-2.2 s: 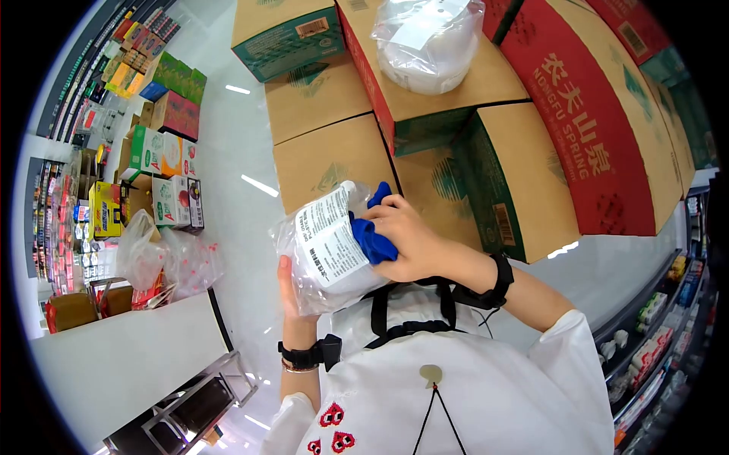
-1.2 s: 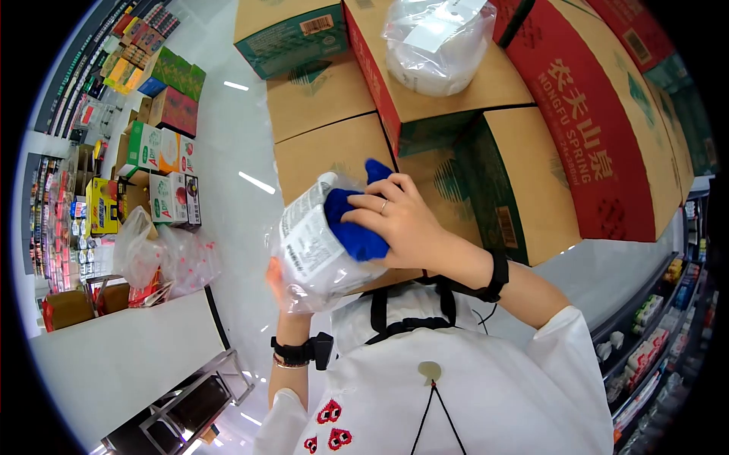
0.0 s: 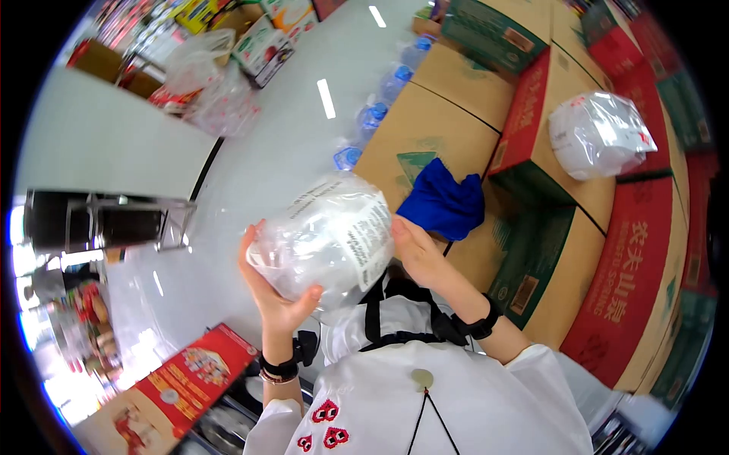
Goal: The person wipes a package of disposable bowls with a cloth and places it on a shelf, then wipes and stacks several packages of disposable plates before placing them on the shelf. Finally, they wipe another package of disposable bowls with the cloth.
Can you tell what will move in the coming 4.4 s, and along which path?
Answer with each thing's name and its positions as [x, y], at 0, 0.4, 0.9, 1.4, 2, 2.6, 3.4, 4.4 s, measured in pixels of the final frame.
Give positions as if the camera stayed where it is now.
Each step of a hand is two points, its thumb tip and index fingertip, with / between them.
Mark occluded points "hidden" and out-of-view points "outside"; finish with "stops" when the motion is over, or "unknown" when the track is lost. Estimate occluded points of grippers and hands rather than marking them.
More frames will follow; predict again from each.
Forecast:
clear bag of disposable bowls: [325, 242] [314, 372] outside outside outside outside stops
left hand: [319, 283]/[250, 226] [269, 404]/[251, 382] outside outside outside outside outside [252, 453]/[244, 446]
right hand: [383, 225]/[374, 213] [326, 307]/[316, 323] [276, 446]/[271, 439] outside outside outside outside [261, 439]/[258, 435]

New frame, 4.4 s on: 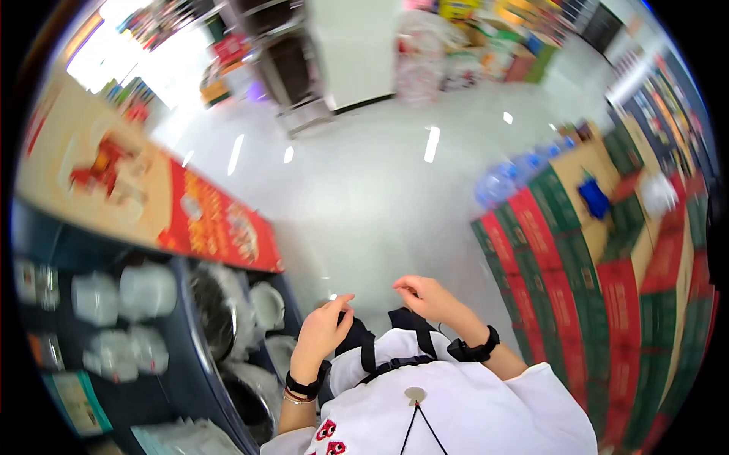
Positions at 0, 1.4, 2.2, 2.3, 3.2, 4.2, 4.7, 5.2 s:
clear bag of disposable bowls: [657, 195] [657, 195] [636, 154] [621, 155] [588, 187] [601, 191] [599, 177] [598, 171]
blue cloth: [593, 197] [593, 197] [609, 208] [611, 208] [613, 160] [608, 175] [603, 216] [615, 180]
left hand: [351, 311]/[349, 293] [654, 187]/[658, 180] [643, 130]/[641, 131] [627, 133]/[624, 134] [601, 172]/[595, 175] [601, 180]/[602, 182] [604, 161]/[601, 169] [612, 169]/[615, 162]
right hand: [403, 288]/[397, 283] [602, 198]/[614, 193] [615, 204]/[612, 214] [618, 204]/[616, 212] [610, 162]/[621, 164] [606, 181]/[616, 173] [601, 216]/[611, 216] [613, 180]/[622, 180]

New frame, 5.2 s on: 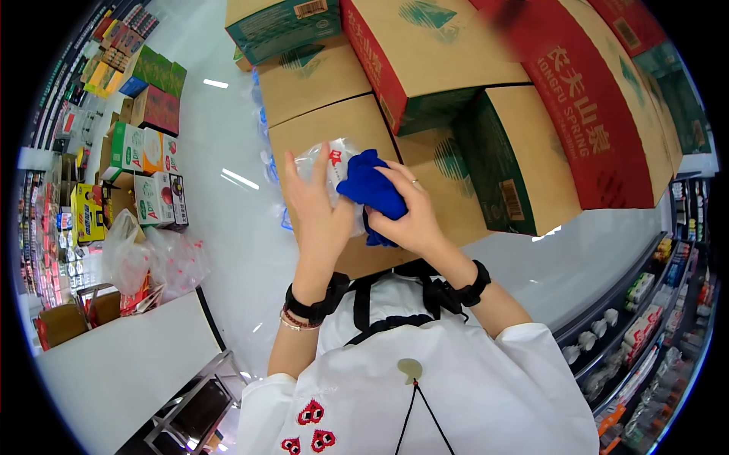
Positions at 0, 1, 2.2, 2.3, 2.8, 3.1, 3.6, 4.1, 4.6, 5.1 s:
clear bag of disposable bowls: [333, 188] [316, 223] [348, 215] [355, 213] [363, 213] [380, 205] [356, 209] [347, 217] [345, 216] [334, 212]
blue cloth: [371, 187] [363, 184] [395, 194] [406, 194] [452, 185] [467, 179] [353, 273] [341, 214] [358, 209] [409, 191]
left hand: [343, 185]/[324, 154] [292, 232]/[283, 217] [312, 242]/[315, 193] [321, 238]/[333, 206] [342, 209]/[328, 207] [342, 210]/[326, 216] [325, 221]/[327, 206] [320, 224]/[322, 204] [322, 223]/[325, 205] [289, 217]/[298, 207]
right hand: [373, 206]/[377, 164] [353, 183]/[362, 163] [388, 195]/[396, 172] [395, 192]/[404, 171] [443, 178]/[451, 160] [454, 183]/[476, 156] [363, 302]/[347, 272] [352, 231]/[346, 196] [369, 232]/[365, 192] [405, 193]/[412, 171]

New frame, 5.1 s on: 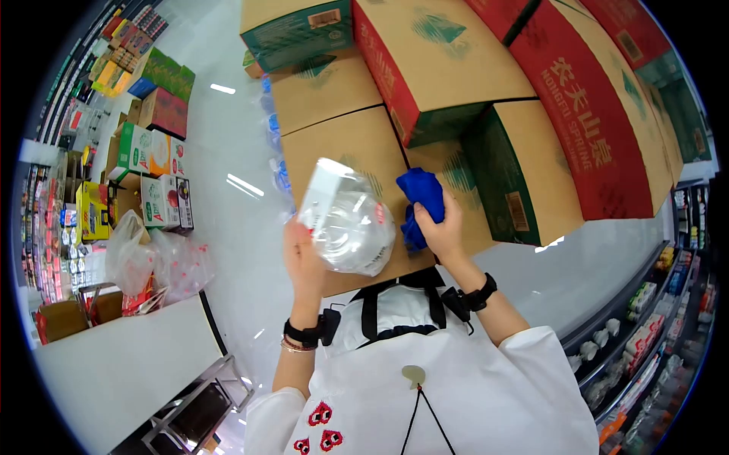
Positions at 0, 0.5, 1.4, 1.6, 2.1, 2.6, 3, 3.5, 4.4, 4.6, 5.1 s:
clear bag of disposable bowls: [347, 221] [343, 224] [315, 215] [318, 221] [331, 233] [312, 222] [276, 261] [336, 371] outside outside outside
blue cloth: [420, 202] [367, 218] [383, 212] [415, 200] [378, 234] [399, 262] [398, 189] [403, 216] [403, 216] [403, 216] hidden
left hand: [303, 224]/[311, 214] [301, 230]/[308, 216] [262, 232]/[271, 226] [278, 235]/[282, 220] [293, 233]/[306, 216] [251, 228]/[265, 212] [222, 287]/[233, 279] [302, 419]/[306, 401] outside outside outside
right hand: [416, 204]/[422, 183] [375, 244]/[371, 201] [387, 234]/[387, 202] [415, 207]/[432, 177] [379, 265]/[378, 236] [394, 228]/[369, 228] [396, 206]/[399, 184] [384, 361]/[318, 299] outside outside outside

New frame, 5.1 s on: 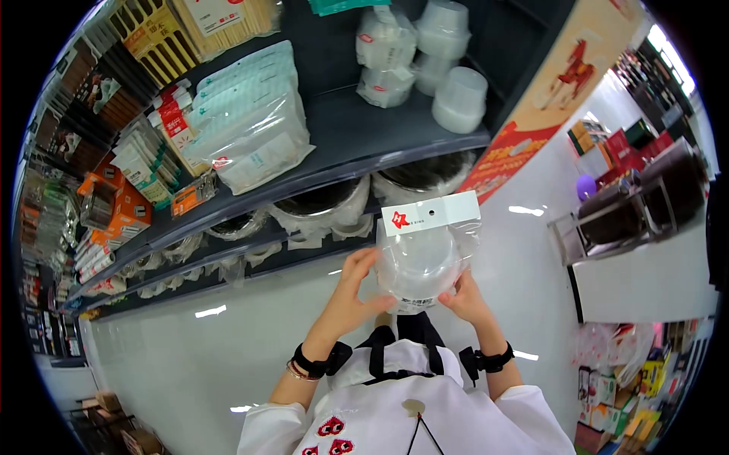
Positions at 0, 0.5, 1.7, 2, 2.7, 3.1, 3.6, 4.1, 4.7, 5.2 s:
clear bag of disposable bowls: [424, 255] [430, 127] [411, 102] stops
left hand: [393, 297]/[380, 249] [411, 159]/[391, 116] [400, 135]/[374, 105] [398, 139]/[372, 118] [401, 138]/[379, 117] [407, 119]/[387, 96] [334, 169]/[311, 146] [204, 181]/[185, 179] [223, 161]/[200, 140] [229, 155]/[210, 135]
right hand: [436, 291]/[444, 252] [436, 166]/[446, 128] [424, 140]/[431, 112] [420, 136]/[431, 113] [434, 140]/[441, 112] [445, 146]/[442, 127] [416, 170]/[408, 173] [340, 154]/[334, 128] [286, 144]/[301, 98] [286, 138]/[301, 111]

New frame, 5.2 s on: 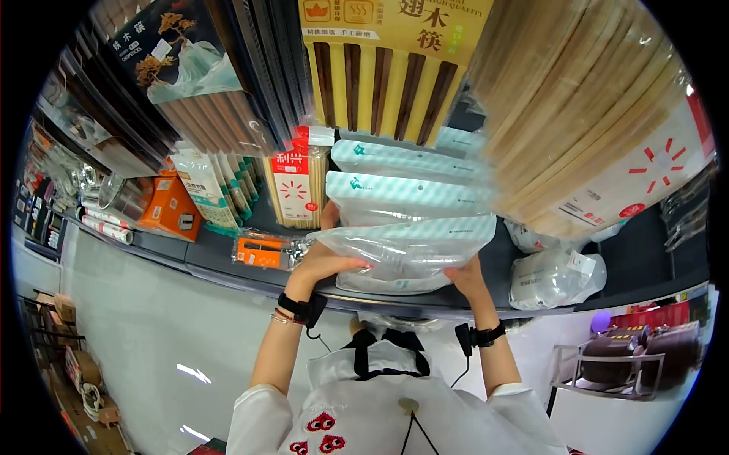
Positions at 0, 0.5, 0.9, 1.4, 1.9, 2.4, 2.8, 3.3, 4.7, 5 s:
bunch of clear tableware packs with teal striped tops: [404, 222] [407, 227] [409, 248] [362, 322] outside outside outside outside hidden hidden
left hand: [367, 263]/[334, 198] [369, 266]/[355, 213] [373, 310]/[350, 248] [369, 401]/[319, 367] outside outside outside outside unknown
right hand: [440, 270]/[457, 230] [441, 275]/[451, 242] [450, 304]/[456, 273] [434, 355]/[416, 305] outside/[378, 430] outside outside outside unknown

